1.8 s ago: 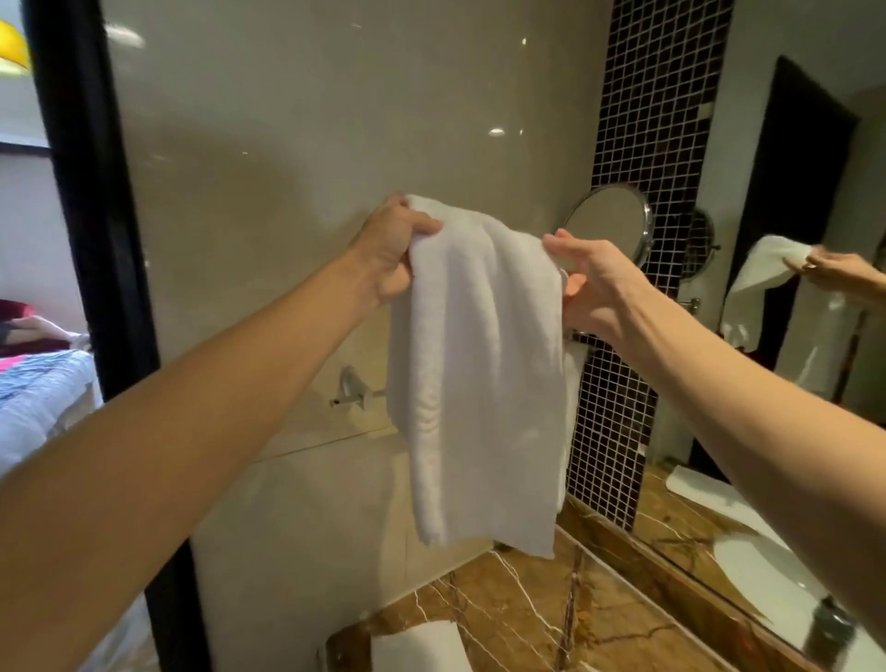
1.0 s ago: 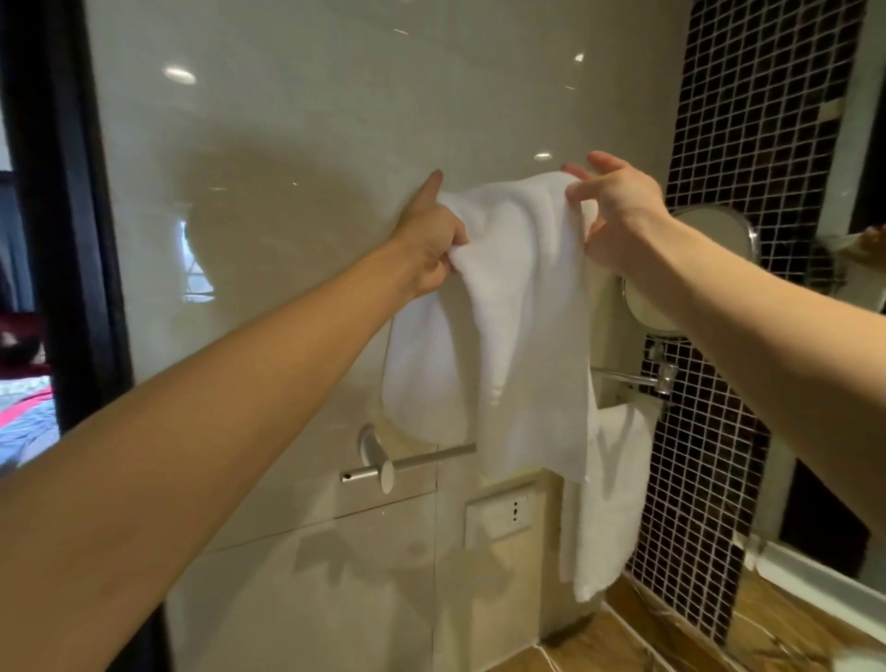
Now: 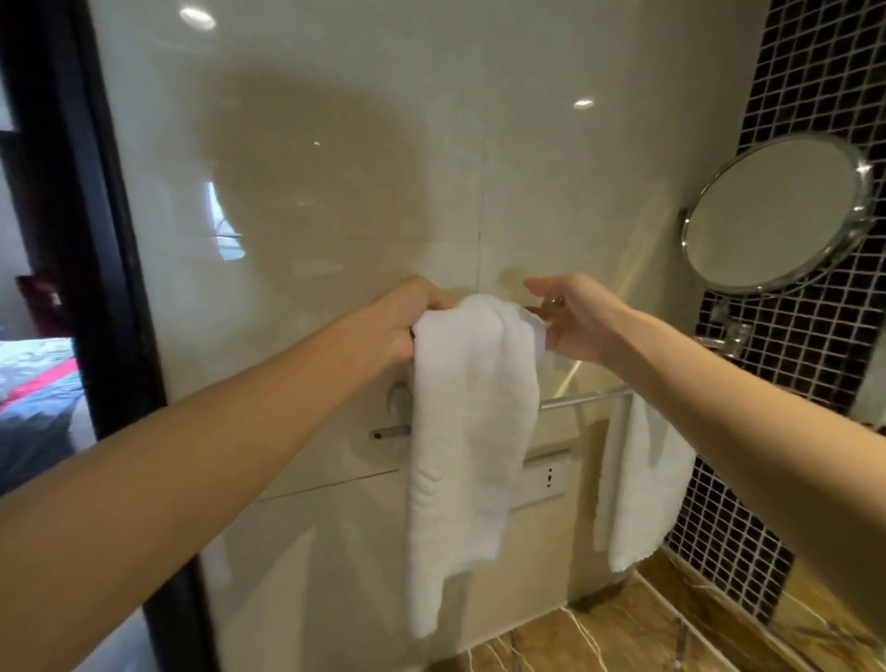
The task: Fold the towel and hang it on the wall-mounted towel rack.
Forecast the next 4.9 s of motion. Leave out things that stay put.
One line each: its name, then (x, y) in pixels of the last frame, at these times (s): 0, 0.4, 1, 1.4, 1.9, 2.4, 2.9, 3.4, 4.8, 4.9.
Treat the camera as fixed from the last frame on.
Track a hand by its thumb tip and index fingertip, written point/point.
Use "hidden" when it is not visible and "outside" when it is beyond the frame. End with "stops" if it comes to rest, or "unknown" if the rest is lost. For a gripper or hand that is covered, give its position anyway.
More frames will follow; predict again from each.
white hand towel: (471, 436) (481, 468) (532, 458) (513, 494) (497, 473) (486, 502) (499, 503) (481, 516) (499, 512) (502, 507)
left hand: (440, 323)/(433, 312) (458, 346)/(462, 325) (473, 368)/(475, 363) (479, 365)/(466, 349) (462, 365)/(451, 339) (465, 374)/(450, 351) (459, 402)/(456, 380) (451, 404)/(456, 416) (469, 419)/(442, 423) (469, 419)/(441, 421)
right hand: (528, 297)/(524, 291) (515, 338)/(519, 347) (560, 331)/(561, 308) (549, 351)/(542, 323) (548, 352)/(545, 339) (542, 380)/(542, 367) (548, 384)/(527, 380) (523, 396)/(509, 398) (545, 390)/(550, 403) (540, 385)/(544, 395)

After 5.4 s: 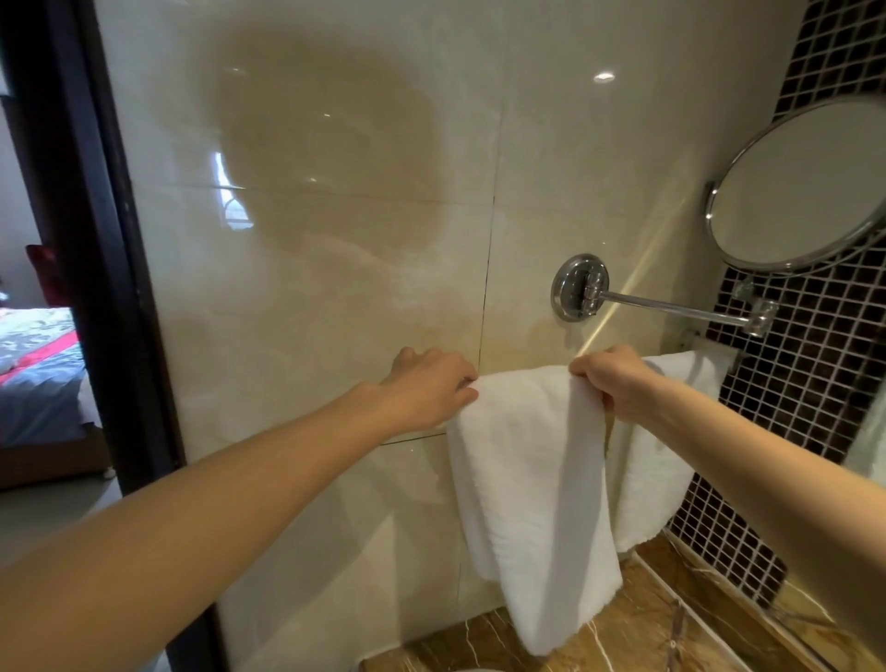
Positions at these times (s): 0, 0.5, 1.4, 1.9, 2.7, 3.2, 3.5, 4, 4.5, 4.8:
white hand towel: (537, 499) (518, 486) (546, 494) (527, 484) (522, 491) (526, 499) (516, 496) (519, 496) (520, 484) (517, 488)
left hand: (471, 381)/(453, 392) (472, 385)/(450, 393) (475, 391)/(477, 385) (474, 389)/(473, 395) (478, 390)/(480, 375) (479, 387)/(480, 371) (480, 389)/(480, 376) (482, 386)/(474, 380) (488, 390)/(472, 377) (484, 391)/(466, 381)
right hand: (570, 370)/(574, 371) (554, 389)/(564, 398) (584, 377)/(583, 380) (580, 367)/(585, 386) (584, 385)/(579, 401) (587, 395)/(572, 420) (554, 374)/(560, 360) (503, 372)/(509, 389) (588, 384)/(581, 388) (579, 376)/(578, 385)

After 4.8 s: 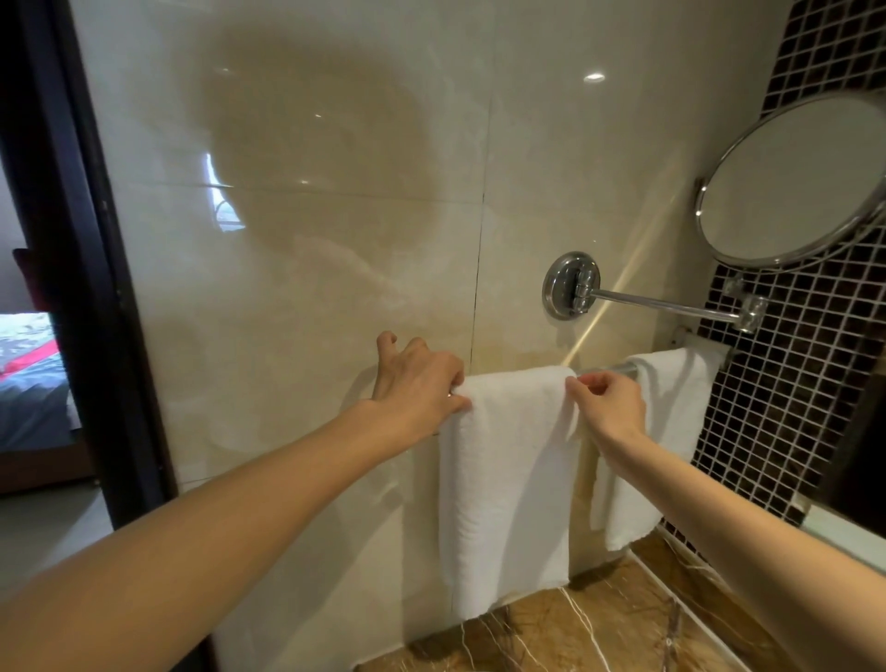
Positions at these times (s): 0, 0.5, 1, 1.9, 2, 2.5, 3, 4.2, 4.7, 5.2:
white hand towel: (509, 488) (523, 485) (520, 483) (508, 488) (508, 492) (505, 488) (503, 471) (499, 462) stops
left hand: (475, 390)/(457, 381) (475, 388)/(460, 375) (478, 385)/(464, 374) (472, 396)/(469, 371) (475, 419)/(476, 395) (483, 560)/(459, 516) (492, 607)/(464, 576) (476, 610)/(461, 606) (473, 614)/(461, 614) (469, 611)/(463, 624)
right hand: (571, 374)/(570, 383) (569, 354)/(566, 366) (574, 363)/(584, 364) (481, 370)/(495, 397) (479, 370)/(493, 394) (483, 371)/(495, 387) (485, 373)/(502, 394) (481, 371)/(499, 378) stops

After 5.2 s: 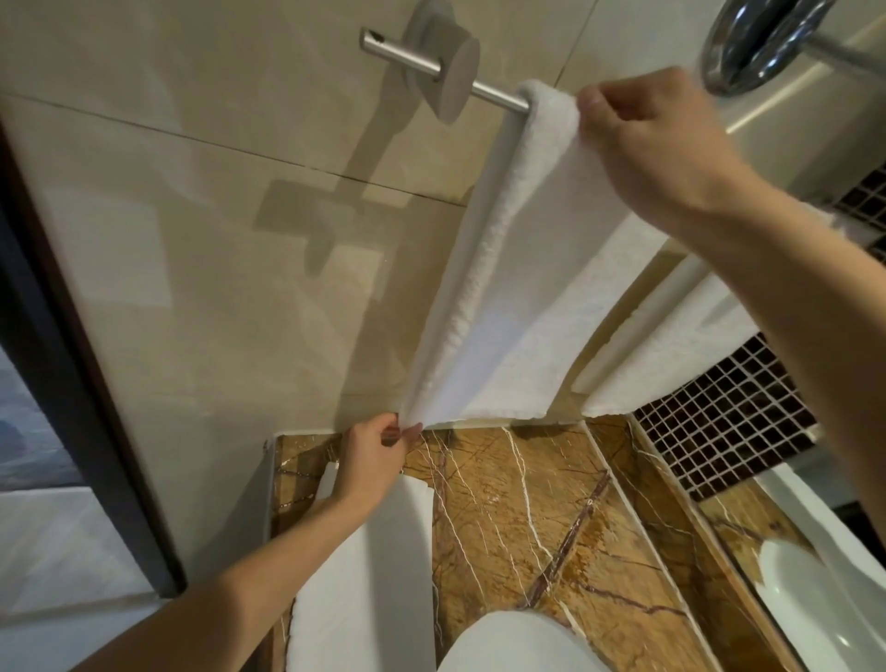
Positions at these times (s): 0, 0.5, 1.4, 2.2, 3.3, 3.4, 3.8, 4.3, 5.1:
white hand towel: (526, 270) (521, 275) (523, 277) (513, 288) (517, 305) (521, 306) (549, 309) (586, 318) (588, 320)
left hand: (419, 424)/(407, 433) (421, 432)/(411, 434) (434, 459)/(406, 428) (414, 419)/(403, 424) (419, 424)/(413, 426) (424, 427)/(418, 429) (455, 433)/(451, 433) (488, 431)/(485, 432) (488, 423)/(481, 410)
right hand: (585, 84)/(594, 140) (587, 82)/(593, 137) (586, 89)/(613, 146) (592, 92)/(563, 98) (594, 106)/(575, 122) (598, 108)/(579, 120) (635, 121)/(608, 124) (691, 153)/(673, 166) (702, 163)/(682, 164)

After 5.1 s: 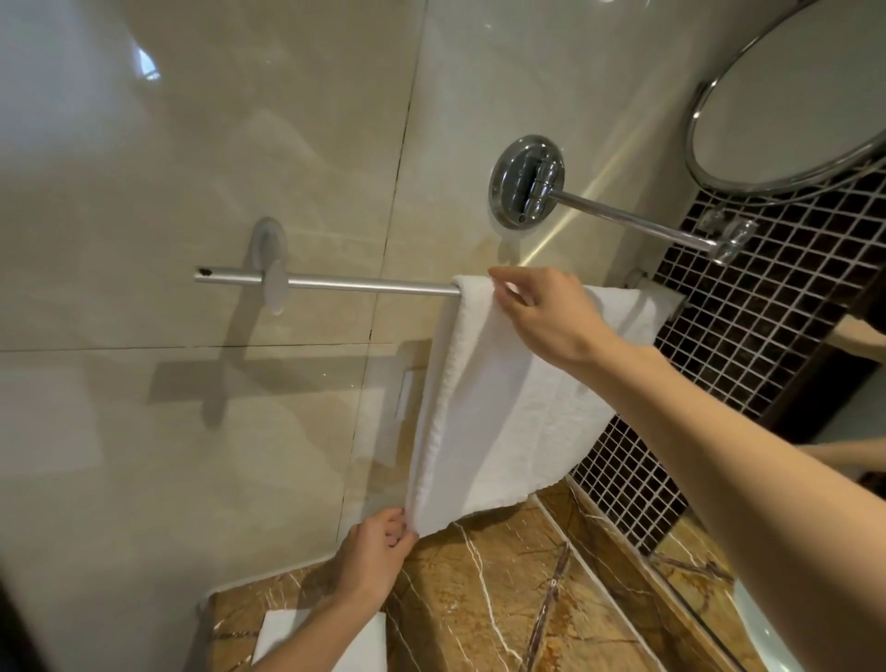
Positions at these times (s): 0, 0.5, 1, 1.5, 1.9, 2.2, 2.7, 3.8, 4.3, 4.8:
white hand towel: (353, 651) (353, 651) (353, 651) (353, 651) (353, 651) (353, 651) outside (411, 640) (426, 537) (430, 587)
left hand: (416, 529)/(409, 516) (351, 527)/(348, 501) (304, 669)/(308, 619) outside outside outside outside outside/(309, 639) outside/(243, 468) unknown
right hand: (504, 286)/(497, 286) (486, 396)/(478, 339) (460, 664)/(461, 564) outside outside outside outside outside outside unknown

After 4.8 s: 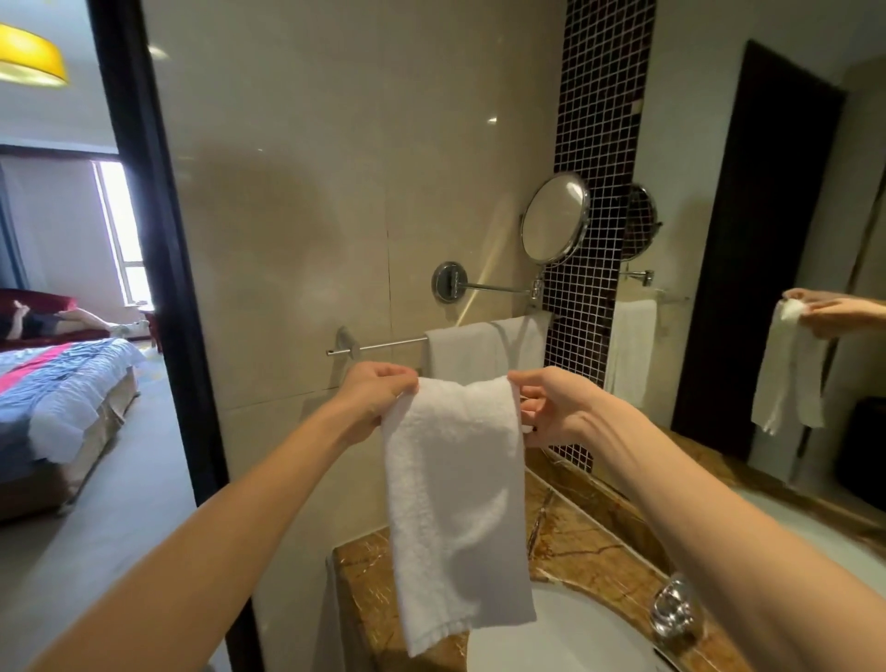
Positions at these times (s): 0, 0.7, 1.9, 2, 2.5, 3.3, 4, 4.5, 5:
white hand towel: (457, 506) (490, 455) (411, 301) (407, 289) (400, 271) (387, 324) (378, 332) (397, 313) (423, 261)
left hand: (416, 383)/(419, 379) (407, 349)/(415, 331) (363, 214)/(372, 207) (362, 202)/(365, 195) (358, 201)/(365, 168) (365, 306)/(366, 279) (370, 334)/(379, 320) (375, 264)/(383, 239) (377, 187)/(384, 157)
right hand: (502, 383)/(499, 392) (503, 326)/(498, 335) (433, 204)/(439, 204) (433, 196)/(440, 189) (426, 185)/(433, 173) (419, 289)/(418, 279) (415, 323)/(415, 325) (434, 255)/(419, 251) (449, 174)/(436, 158)

